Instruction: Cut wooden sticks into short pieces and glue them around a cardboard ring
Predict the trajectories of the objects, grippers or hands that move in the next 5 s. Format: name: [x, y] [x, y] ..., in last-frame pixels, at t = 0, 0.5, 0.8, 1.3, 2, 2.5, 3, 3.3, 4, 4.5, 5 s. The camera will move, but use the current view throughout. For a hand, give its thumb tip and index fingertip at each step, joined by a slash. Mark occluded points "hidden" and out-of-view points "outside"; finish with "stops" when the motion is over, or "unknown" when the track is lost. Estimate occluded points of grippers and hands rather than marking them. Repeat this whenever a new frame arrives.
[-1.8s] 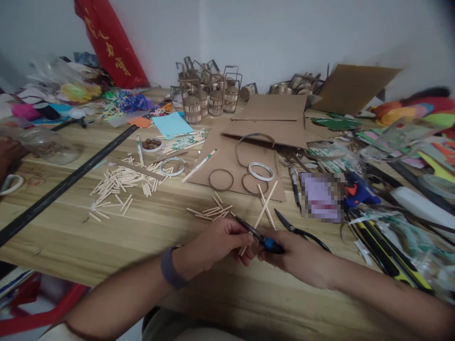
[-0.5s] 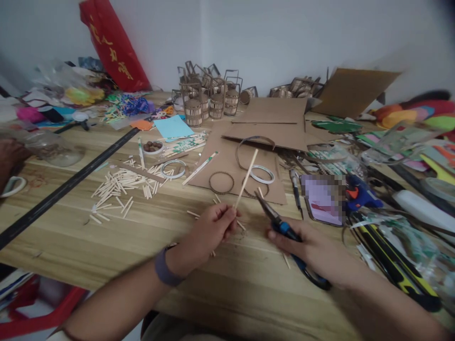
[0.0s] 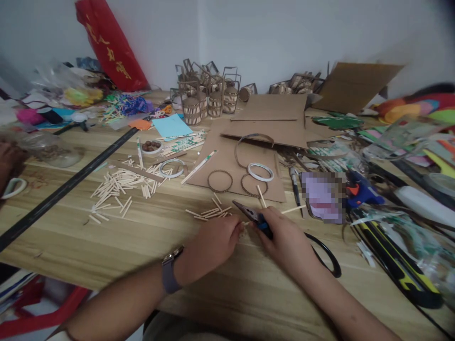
blue-handled pliers: [262, 224] [262, 225] [279, 229] [270, 232] [269, 233] [257, 232] [259, 241] [251, 234] [265, 233] [260, 236] [259, 239]
long wooden stick: [276, 214] [275, 217] [275, 218] [280, 214] [248, 210] [239, 205] [243, 200] [237, 197] [245, 206] [249, 213] [251, 214]
short wooden stick piece: hidden hidden hidden hidden [241, 235] [241, 230] [245, 222] [241, 222] [234, 226] [235, 234] [235, 235]
left hand: [241, 225]/[241, 233] [243, 228]/[242, 236] [247, 227]/[242, 240] [237, 209]/[239, 212] [254, 229]/[252, 238] [251, 224]/[249, 225] [255, 222]/[255, 234] [249, 215]/[252, 225] [248, 220]/[241, 233] [250, 229]/[242, 245] [251, 232]/[242, 249]
right hand: [255, 223]/[256, 224] [254, 225]/[257, 230] [260, 229]/[267, 236] [260, 236]/[248, 221] [256, 235]/[251, 215] [248, 235]/[247, 219] [250, 234]/[249, 236] [251, 255]/[243, 241] [269, 256]/[258, 246] [269, 265]/[250, 248] [269, 266]/[251, 251]

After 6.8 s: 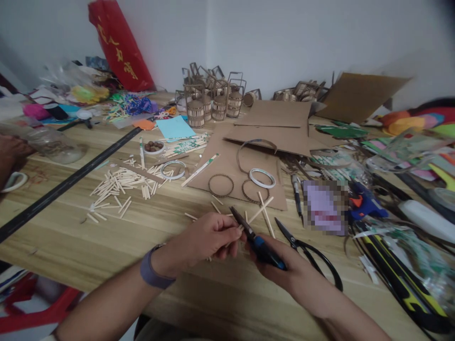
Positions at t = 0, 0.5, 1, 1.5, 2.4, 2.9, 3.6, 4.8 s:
blue-handled pliers: [259, 245] [258, 240] [266, 236] [252, 235] [270, 242] [267, 245] [259, 238] [284, 226]
long wooden stick: [253, 218] [253, 208] [258, 233] [257, 236] [262, 234] [249, 237] [248, 218] [246, 218]
short wooden stick piece: [235, 236] [235, 227] hidden hidden hidden [245, 246] hidden [242, 226]
left hand: [246, 231]/[239, 248] [241, 220]/[235, 237] [243, 239]/[242, 246] [241, 243]/[238, 250] [255, 235]/[251, 252] [257, 246]/[254, 255] [257, 237]/[253, 247] [252, 229]/[247, 241]
right hand: [259, 266]/[249, 255] [255, 258]/[249, 251] [258, 237]/[254, 228] [255, 241]/[252, 237] [258, 241]/[252, 227] [257, 245]/[253, 217] [248, 242]/[252, 217] [267, 232]/[264, 221]

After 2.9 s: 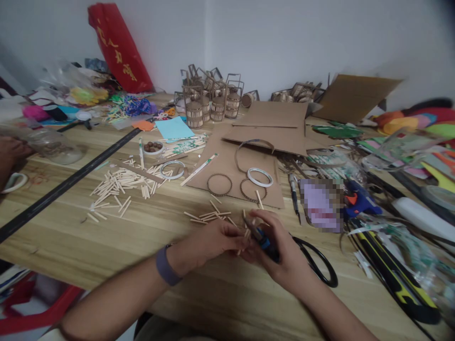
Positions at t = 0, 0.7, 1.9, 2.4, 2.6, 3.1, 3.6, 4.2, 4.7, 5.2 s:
blue-handled pliers: [264, 242] [257, 235] [281, 223] [281, 257] [272, 253] [266, 250] [267, 251] [264, 246] stops
long wooden stick: [247, 234] [246, 215] [244, 215] [247, 223] [250, 232] [250, 235] [252, 237] [250, 231] stops
short wooden stick piece: [242, 242] hidden [239, 223] [240, 230] [242, 242] [242, 245] [243, 246] [242, 238] stops
left hand: [254, 242]/[252, 251] [255, 233]/[251, 243] [249, 226]/[245, 238] [248, 234]/[246, 242] [252, 245]/[251, 250] [256, 247]/[253, 256] [256, 250]/[256, 263] [252, 242]/[251, 249] [253, 239]/[248, 252] [251, 239]/[247, 253]
right hand: [254, 242]/[250, 214] [246, 239]/[250, 214] [264, 228]/[261, 218] [290, 283]/[270, 267] [283, 279]/[265, 268] [280, 278]/[261, 269] [281, 282]/[262, 270] [267, 268]/[260, 263] [271, 275]/[254, 262] [263, 272]/[256, 262]

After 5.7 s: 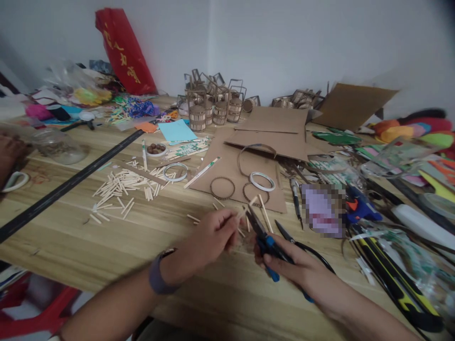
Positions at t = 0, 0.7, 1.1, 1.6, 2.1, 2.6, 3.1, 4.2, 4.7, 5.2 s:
blue-handled pliers: [268, 244] [258, 231] [269, 227] [256, 240] [269, 231] [257, 235] [269, 224] [273, 235] [264, 239] [286, 258]
long wooden stick: [245, 210] [250, 230] [258, 233] hidden hidden hidden hidden hidden hidden hidden
long wooden stick: [267, 217] [267, 217] [267, 217] [267, 217] [267, 217] [267, 217] [266, 215] [243, 204] [249, 206] [255, 209]
short wooden stick piece: hidden hidden hidden hidden [242, 242] hidden hidden [242, 232] [245, 236] [243, 237]
left hand: [242, 217]/[241, 233] [246, 234]/[248, 238] [250, 231]/[245, 246] [256, 241]/[254, 251] [257, 229]/[252, 241] [258, 231]/[251, 242] [235, 209]/[239, 209] [254, 224]/[251, 238] [259, 229]/[254, 244] [253, 232]/[250, 249]
right hand: [260, 251]/[253, 246] [253, 233]/[253, 233] [256, 229]/[260, 235] [250, 245]/[248, 231] [252, 238]/[257, 220] [243, 246]/[249, 218] [270, 229]/[268, 226] [249, 241]/[258, 226] [248, 247]/[251, 235] [282, 274]/[275, 269]

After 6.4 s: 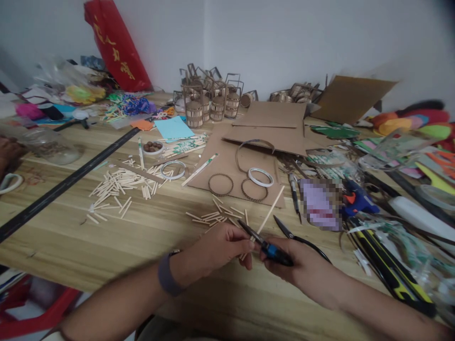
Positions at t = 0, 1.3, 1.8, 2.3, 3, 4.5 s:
blue-handled pliers: [271, 251] [265, 246] [269, 222] [261, 222] [262, 224] [254, 233]
long wooden stick: [264, 222] [262, 219] [261, 203] [277, 211] [277, 214] [246, 206]
short wooden stick piece: [247, 248] [246, 238] hidden hidden hidden hidden
left hand: [259, 245]/[255, 262] [253, 236]/[248, 254] [241, 219]/[237, 235] [238, 224]/[241, 224] [242, 230]/[241, 237] [257, 226]/[254, 232]
right hand: [267, 263]/[266, 265] [261, 263]/[256, 258] [263, 223]/[257, 215] [255, 220]/[254, 218] [255, 224]/[258, 228] [244, 236]/[245, 221]

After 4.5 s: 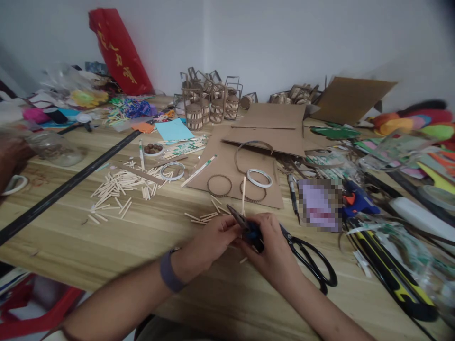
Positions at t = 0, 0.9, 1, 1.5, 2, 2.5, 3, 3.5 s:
blue-handled pliers: [252, 233] [274, 254] [272, 253] [271, 255] [270, 256] [270, 256] [267, 253] [266, 254]
long wooden stick: [243, 207] [259, 231] [259, 232] [260, 234] [261, 235] [261, 234] stops
left hand: [254, 226]/[252, 233] [260, 250]/[259, 259] [261, 252]/[261, 260] [264, 254]/[259, 264] [264, 253]/[262, 268] [262, 254]/[262, 271] [253, 248]/[250, 263] [249, 246]/[243, 264]
right hand: [242, 237]/[243, 222] [275, 278]/[265, 266] [272, 276]/[262, 264] unknown

